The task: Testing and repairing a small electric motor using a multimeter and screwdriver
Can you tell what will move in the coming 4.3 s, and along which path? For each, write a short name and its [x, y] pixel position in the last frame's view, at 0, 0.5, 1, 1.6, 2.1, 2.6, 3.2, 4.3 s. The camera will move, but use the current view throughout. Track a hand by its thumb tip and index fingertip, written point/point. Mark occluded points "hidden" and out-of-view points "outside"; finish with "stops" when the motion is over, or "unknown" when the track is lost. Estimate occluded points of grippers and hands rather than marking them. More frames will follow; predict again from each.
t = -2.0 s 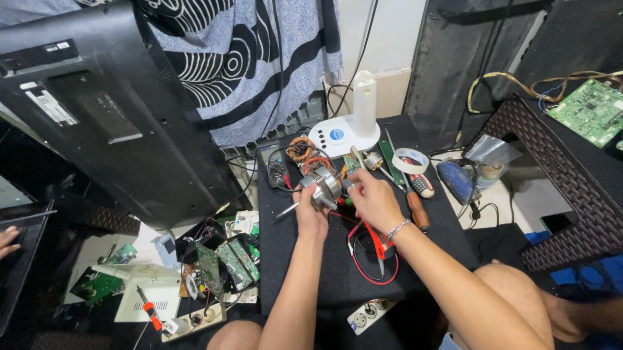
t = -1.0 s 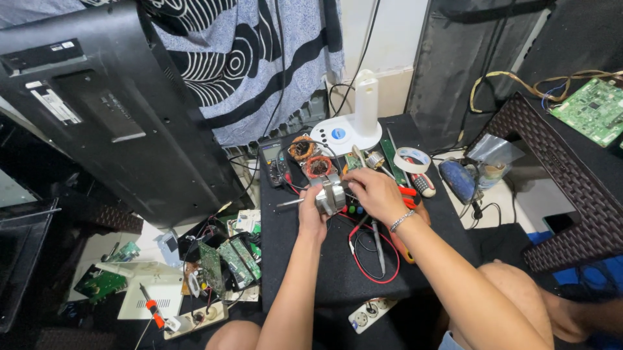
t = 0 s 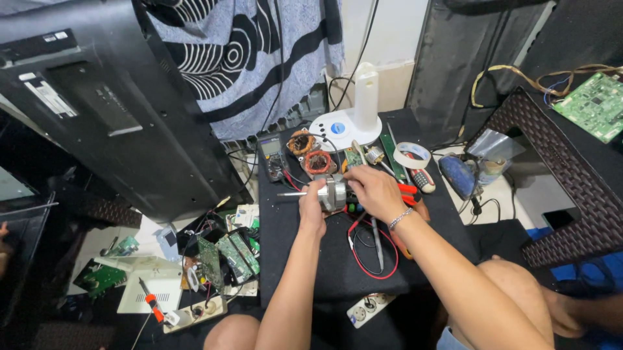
silver electric motor with shaft: [332, 193] [331, 193] [330, 191] [329, 191] [331, 192] [328, 190] [329, 187] [344, 181]
red-handled hand tool: [406, 193] [405, 200] [403, 207] [404, 199] hidden hidden hidden [382, 235]
left hand: [323, 175]/[321, 182] [323, 174]/[321, 182] [322, 175]/[320, 183] [321, 173]/[321, 182] [322, 173]/[321, 182] [320, 169]/[320, 181] [314, 165]/[324, 179] [330, 175]/[342, 177]
right hand: [351, 183]/[347, 179] [347, 186]/[345, 184] [347, 185]/[345, 184] [344, 189]/[344, 187] [343, 187]/[346, 186] [345, 189]/[348, 188] [348, 183]/[350, 180] [363, 178]/[366, 172]

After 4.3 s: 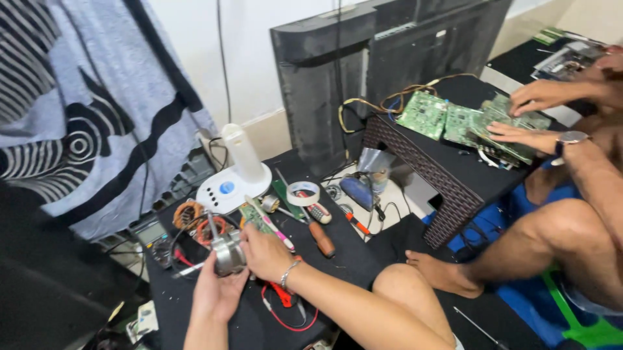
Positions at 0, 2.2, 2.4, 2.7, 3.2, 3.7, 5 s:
silver electric motor with shaft: [229, 255] [206, 273] [205, 273] [212, 275] [220, 276] [223, 273] [221, 269]
red-handled hand tool: [281, 293] hidden hidden [253, 295] [263, 266] [273, 294] [275, 304]
right hand: [245, 245]/[246, 238] [207, 282]/[209, 280] [212, 282]/[212, 278] [218, 268]/[215, 262] [243, 233]/[239, 226] [236, 262]/[230, 250] [231, 267]/[230, 260]

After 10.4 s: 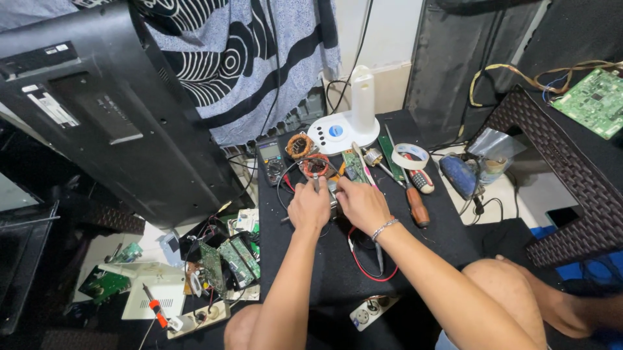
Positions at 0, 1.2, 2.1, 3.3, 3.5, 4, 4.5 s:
red-handled hand tool: hidden hidden [374, 246] [371, 248] [369, 249] [373, 243] [378, 226]
right hand: [341, 196]/[342, 194] [340, 195]/[342, 195] [341, 194]/[344, 192] [341, 195]/[344, 193] [339, 196]/[342, 194] [344, 190]/[346, 189] [363, 180]/[365, 179]

